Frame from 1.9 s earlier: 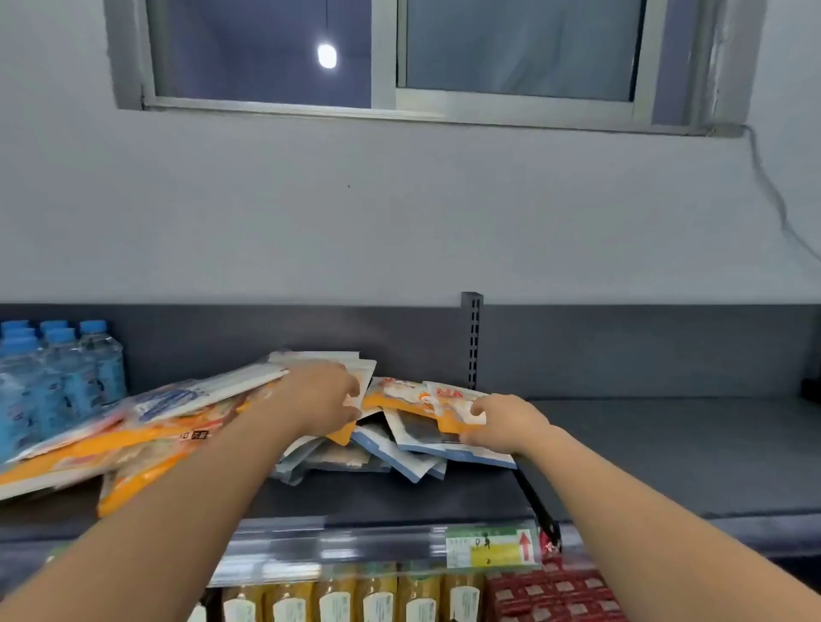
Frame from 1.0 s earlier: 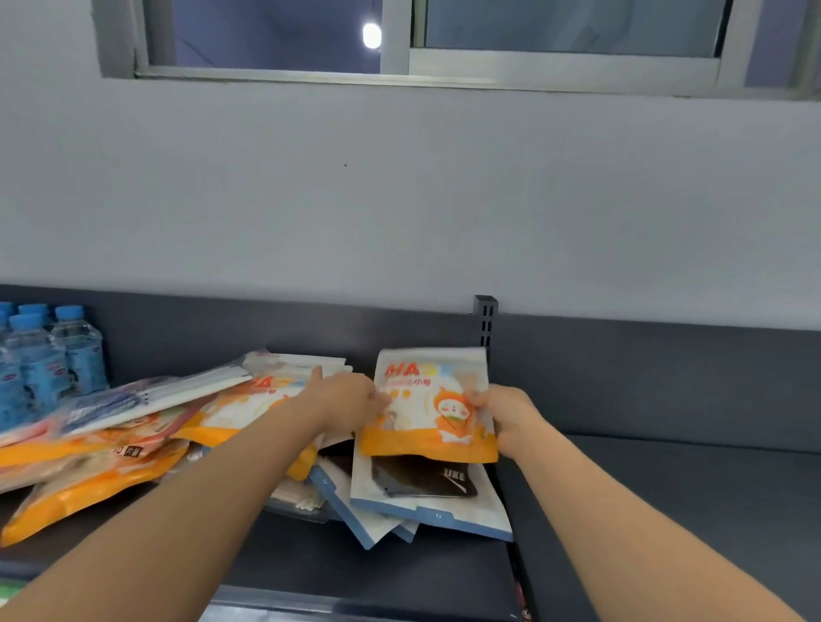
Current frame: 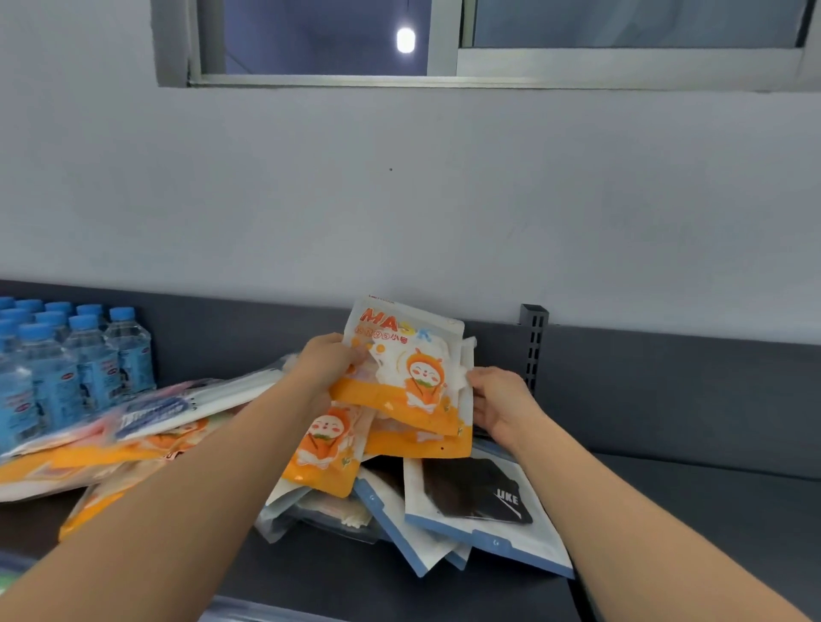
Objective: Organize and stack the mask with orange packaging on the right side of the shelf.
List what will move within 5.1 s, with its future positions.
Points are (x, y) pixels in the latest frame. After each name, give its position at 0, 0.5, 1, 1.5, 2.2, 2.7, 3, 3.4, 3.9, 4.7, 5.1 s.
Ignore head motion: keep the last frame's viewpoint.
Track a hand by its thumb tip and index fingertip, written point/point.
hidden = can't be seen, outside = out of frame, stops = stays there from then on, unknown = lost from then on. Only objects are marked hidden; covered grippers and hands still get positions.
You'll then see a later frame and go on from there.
stack of orange mask packs: (408, 378) (431, 344) (403, 356) (378, 354) (370, 363) (385, 360) (388, 364) (389, 364) (373, 364) (357, 367) (445, 329)
left hand: (369, 350)/(369, 349) (391, 338)/(386, 336) (349, 513)/(329, 409) (312, 417)/(310, 408) (274, 319)/(282, 330) (318, 418)/(277, 383) (322, 410)/(289, 384) (336, 424)/(302, 387) (316, 336)/(311, 336) (354, 395)/(344, 331) (447, 337)/(441, 318)
right hand: (467, 381)/(461, 377) (470, 324)/(455, 326) (433, 343)/(443, 333) (410, 353)/(406, 338) (415, 353)/(405, 339) (425, 354)/(419, 345) (424, 356)/(418, 348) (427, 358)/(419, 353) (423, 359)/(416, 355) (376, 399)/(384, 358) (495, 333)/(503, 330)

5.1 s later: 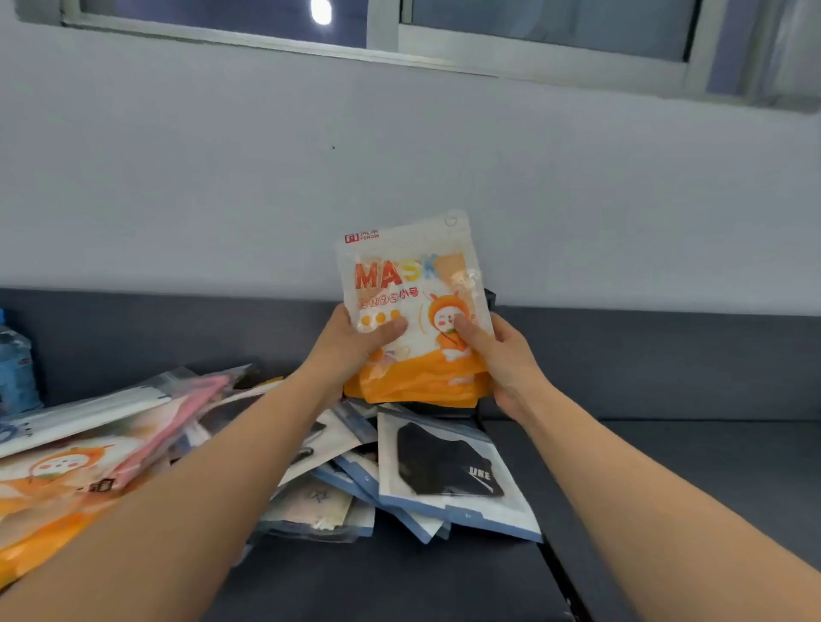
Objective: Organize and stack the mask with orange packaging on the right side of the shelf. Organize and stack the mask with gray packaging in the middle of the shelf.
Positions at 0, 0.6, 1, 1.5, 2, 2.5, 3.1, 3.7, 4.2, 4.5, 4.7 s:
stack of orange mask packs: (414, 314) (779, 394) outside outside outside outside hidden hidden hidden hidden hidden
stack of gray mask packs: (443, 472) (443, 472) (443, 472) (443, 472) (443, 472) (443, 472) (443, 472) (443, 472) (407, 455) (380, 478) (363, 454)
left hand: (408, 323)/(398, 304) (743, 372)/(712, 377) outside/(794, 401) outside outside/(781, 410) (689, 414)/(680, 433) (410, 485)/(384, 496) (257, 503)/(256, 449) (286, 449)/(248, 441) (353, 409)/(292, 442) (259, 406)/(263, 398)
right hand: (453, 316)/(457, 312) (791, 392)/(780, 379) outside outside outside (755, 397)/(729, 390) (521, 458)/(502, 451) (374, 526)/(355, 423) (345, 424)/(357, 413) (353, 349)/(346, 336) (286, 430)/(302, 383)

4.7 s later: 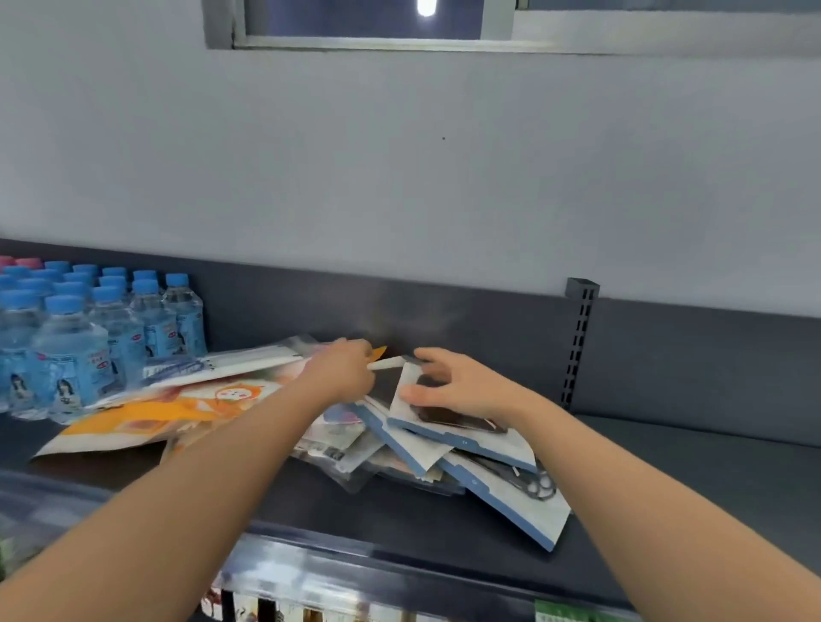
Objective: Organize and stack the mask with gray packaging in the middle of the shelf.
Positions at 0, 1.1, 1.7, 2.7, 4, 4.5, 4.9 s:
stack of gray mask packs: (459, 423) (435, 340) (442, 336) (432, 322) (505, 347) (503, 361) (500, 369)
left hand: (373, 368)/(374, 362) (381, 354)/(388, 346) (384, 341)/(393, 327) (376, 340)/(380, 329) (449, 376)/(446, 339) (456, 358)/(445, 361) (396, 450)/(375, 423)
right hand: (398, 390)/(409, 353) (498, 437)/(542, 410) (545, 342)/(545, 356) (512, 474)/(529, 416) (536, 407)/(539, 368) (543, 395)/(544, 376) (538, 395)/(537, 385)

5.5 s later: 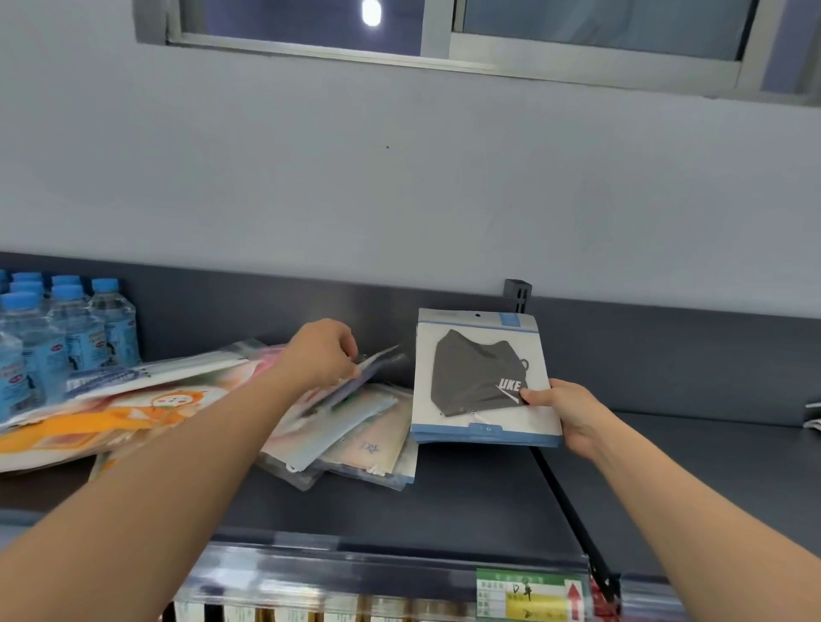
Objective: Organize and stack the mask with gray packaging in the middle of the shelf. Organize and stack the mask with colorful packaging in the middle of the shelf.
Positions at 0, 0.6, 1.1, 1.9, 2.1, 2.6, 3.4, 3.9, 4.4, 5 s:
stack of gray mask packs: (482, 377) (484, 364) (606, 404) (758, 454) (752, 454) (760, 456) (779, 444) stops
stack of colorful mask packs: (340, 421) (366, 431) (366, 431) (366, 431) (366, 431) (366, 431) (366, 431) (366, 431) (352, 431) (352, 423)
left hand: (350, 365)/(354, 357) (435, 348)/(414, 367) (577, 402)/(575, 398) (766, 445)/(756, 451) (758, 442)/(749, 449) (752, 434)/(744, 440) (560, 446)/(550, 451) (311, 467)/(310, 466) (292, 471)/(287, 411) (363, 400)/(350, 409)
right hand: (520, 398)/(517, 391) (519, 387)/(514, 380) (676, 415)/(670, 409) outside outside outside (669, 438)/(663, 438) (464, 449)/(463, 449) (376, 419)/(383, 433) (374, 408)/(381, 405)

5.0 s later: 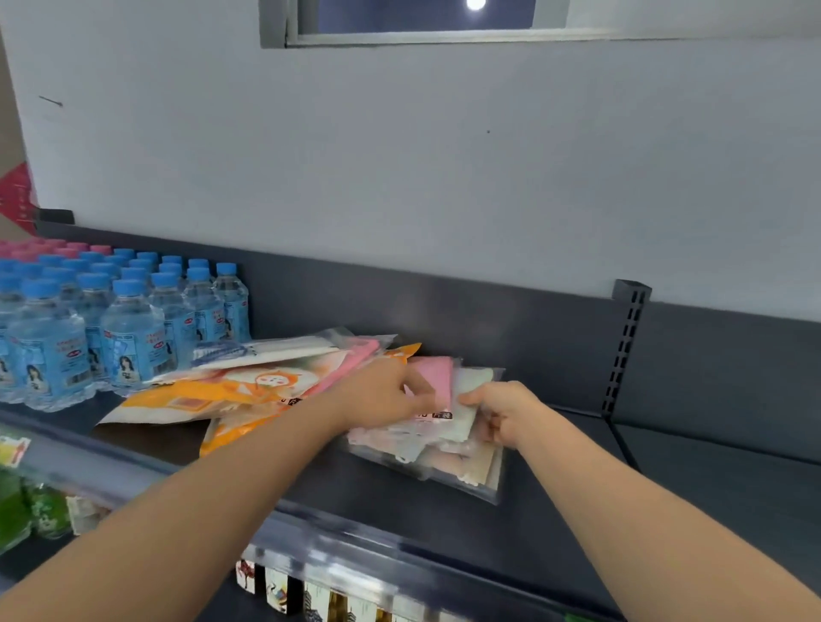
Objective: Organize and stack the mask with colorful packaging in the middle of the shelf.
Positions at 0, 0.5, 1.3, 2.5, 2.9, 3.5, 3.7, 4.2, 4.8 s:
stack of colorful mask packs: (434, 421) (452, 408) (466, 418) (505, 422) (531, 378) (646, 414) (747, 458) outside outside
left hand: (447, 400)/(432, 406) (426, 406)/(394, 410) (420, 403)/(412, 415) (500, 405)/(473, 404) (503, 412)/(486, 337) (649, 395)/(609, 384) (746, 435)/(716, 439) outside outside/(805, 462)
right hand: (456, 408)/(464, 405) (504, 379)/(509, 387) (496, 397)/(495, 403) (535, 407)/(536, 407) (560, 391)/(554, 344) (687, 407)/(715, 403) (803, 446)/outside outside outside

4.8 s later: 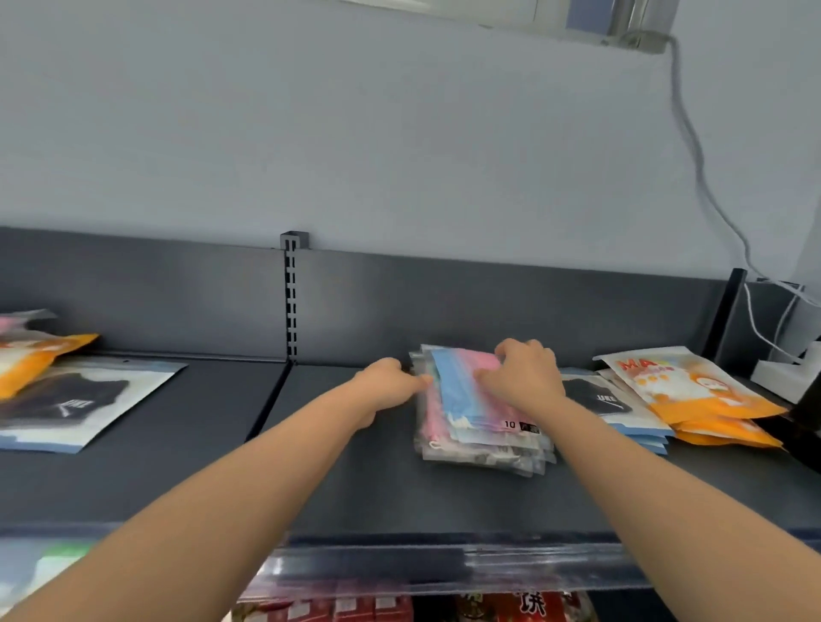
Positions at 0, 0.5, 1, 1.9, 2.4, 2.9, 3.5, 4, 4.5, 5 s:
single gray mask pack: (71, 401) (71, 401) (67, 403) (250, 332) (508, 353) (593, 363) (595, 393) (625, 396) hidden hidden
left hand: (430, 374)/(404, 370) (164, 400)/(152, 401) outside (180, 358)/(177, 348) (448, 376)/(451, 373) (563, 392)/(541, 377) (567, 412)/(538, 402) (414, 393)/(397, 394) (15, 436)/outside outside
right hand: (483, 370)/(498, 355) (271, 395)/(288, 377) (86, 381)/(130, 384) (298, 340)/(302, 341) (585, 402)/(572, 363) (673, 397)/(647, 382) (665, 394)/(655, 389) (536, 374)/(519, 383) (220, 390)/(217, 396) (10, 385)/(7, 392)

